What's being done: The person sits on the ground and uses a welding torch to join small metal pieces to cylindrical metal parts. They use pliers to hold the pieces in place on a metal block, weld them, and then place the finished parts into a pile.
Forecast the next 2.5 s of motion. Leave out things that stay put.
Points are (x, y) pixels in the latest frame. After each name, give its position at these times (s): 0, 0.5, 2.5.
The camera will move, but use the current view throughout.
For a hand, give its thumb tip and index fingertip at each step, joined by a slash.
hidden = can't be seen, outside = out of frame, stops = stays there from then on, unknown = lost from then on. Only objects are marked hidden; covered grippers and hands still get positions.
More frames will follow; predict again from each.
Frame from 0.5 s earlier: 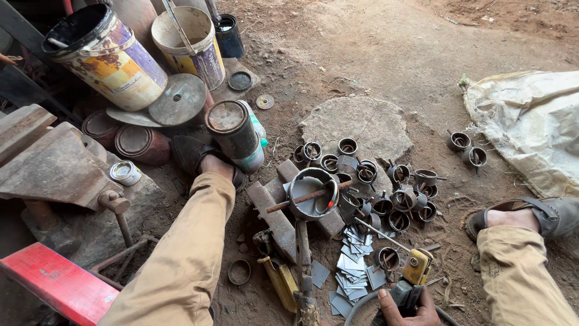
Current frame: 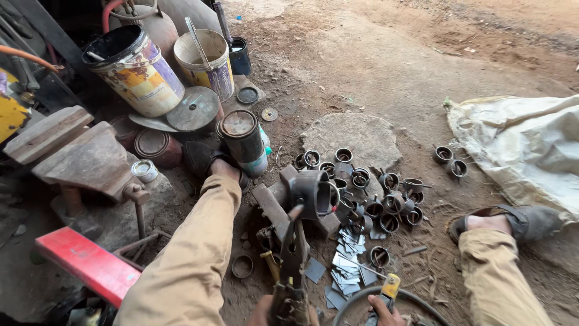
metal pliers: (290, 272) (281, 317) outside
cylindrical metal part with rod: (312, 194) (324, 221) hidden
yellow welding electrode holder: (387, 294) (388, 316) hidden
left hand: (249, 150)/(242, 154) (261, 249)/(255, 243) outside
right hand: (365, 284)/(368, 285) (369, 301)/(366, 310) (355, 289)/(374, 262)

